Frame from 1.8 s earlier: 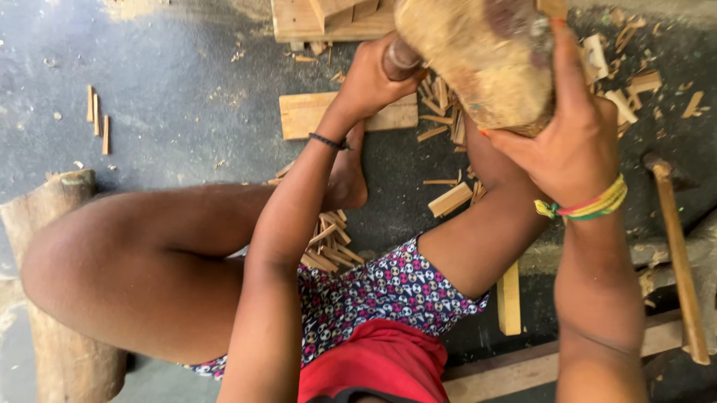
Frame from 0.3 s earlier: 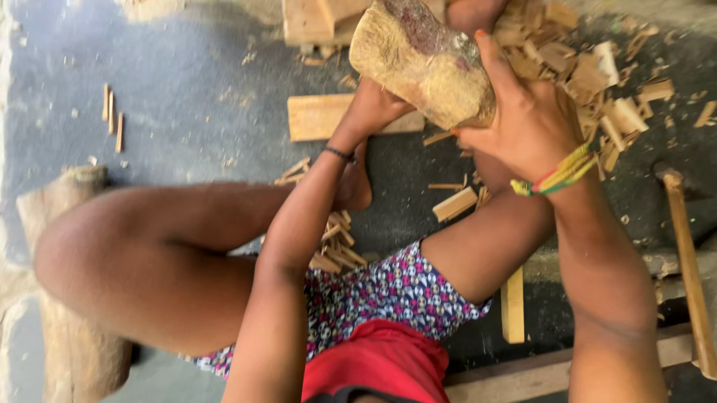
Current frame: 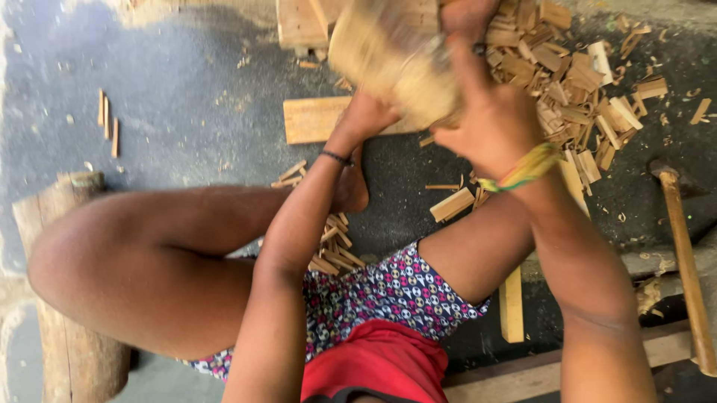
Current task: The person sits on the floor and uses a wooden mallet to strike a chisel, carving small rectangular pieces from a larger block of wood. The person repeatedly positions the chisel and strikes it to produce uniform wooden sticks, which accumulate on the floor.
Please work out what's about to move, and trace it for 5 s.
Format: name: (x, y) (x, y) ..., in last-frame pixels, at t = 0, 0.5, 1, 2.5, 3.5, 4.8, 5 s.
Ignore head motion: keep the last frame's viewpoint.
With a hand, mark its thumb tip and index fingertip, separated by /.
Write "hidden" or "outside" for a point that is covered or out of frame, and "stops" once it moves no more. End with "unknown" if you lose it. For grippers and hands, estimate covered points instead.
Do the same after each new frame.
wooden mallet: (401, 65) (497, 54) (510, 80) (560, 46) (428, 58) (528, 83) (533, 89)
wooden-handled chisel: hidden (391, 89) (417, 79) (411, 51) hidden (432, 74) (419, 65)
left hand: (412, 107)/(405, 78) (414, 101)/(404, 86) (433, 93)/(424, 76) (428, 73)/(421, 42) (414, 91)/(416, 63) (438, 102)/(437, 78) (433, 93)/(431, 68)
right hand: (436, 125)/(462, 27) (479, 107)/(542, 31) (480, 133)/(520, 80) (501, 124)/(600, 7) (456, 131)/(500, 26) (487, 151)/(538, 93) (490, 156)/(542, 97)

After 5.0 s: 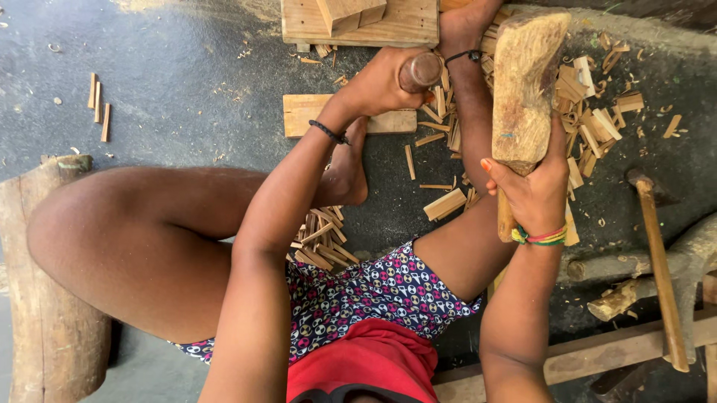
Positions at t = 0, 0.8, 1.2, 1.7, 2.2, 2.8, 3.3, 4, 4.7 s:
wooden mallet: (524, 98) (520, 101) (544, 92) (580, 75) (458, 64) (588, 66) (462, 59) (485, 53) (415, 92)
wooden-handled chisel: (418, 74) (432, 65) (457, 74) (410, 48) (399, 74) (396, 32) (391, 62) (393, 54) hidden
left hand: (430, 100)/(429, 77) (431, 98)/(438, 72) (443, 107)/(455, 86) (420, 88)/(420, 67) (422, 91)/(430, 55) (419, 68)/(409, 46) (411, 89)/(415, 48) (406, 91)/(405, 67) (392, 105)/(396, 83)
right hand: (484, 160)/(532, 107) (480, 161)/(525, 108) (490, 159)/(551, 103) (515, 151)/(596, 82) (459, 134)/(523, 30) (521, 149)/(639, 47) (463, 138)/(536, 39) (455, 121)/(544, 23) (446, 153)/(466, 51)

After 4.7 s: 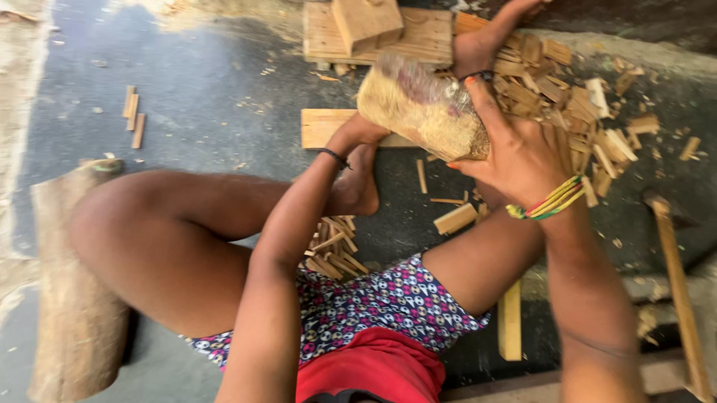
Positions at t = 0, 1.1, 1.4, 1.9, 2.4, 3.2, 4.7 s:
wooden mallet: (426, 110) (427, 201) (418, 222) (415, 235) stops
wooden-handled chisel: hidden (396, 62) (370, 68) (289, 57) (305, 60) (302, 62) (291, 68)
small wooden stick: (421, 176) (421, 176) (421, 176) (421, 176) (421, 176) (421, 176) (433, 188)
left hand: (406, 123)/(410, 103) (433, 75)/(410, 66) (407, 80)/(389, 73) (323, 45)/(306, 46) (338, 51)/(322, 53) (331, 56)/(320, 58) (326, 60)/(310, 63)
right hand: (454, 165)/(472, 72) (427, 234)/(454, 199) (425, 237)/(432, 215) (410, 154)/(424, 150) (376, 165)/(378, 169) (428, 122)/(437, 119) (429, 175)/(440, 161)

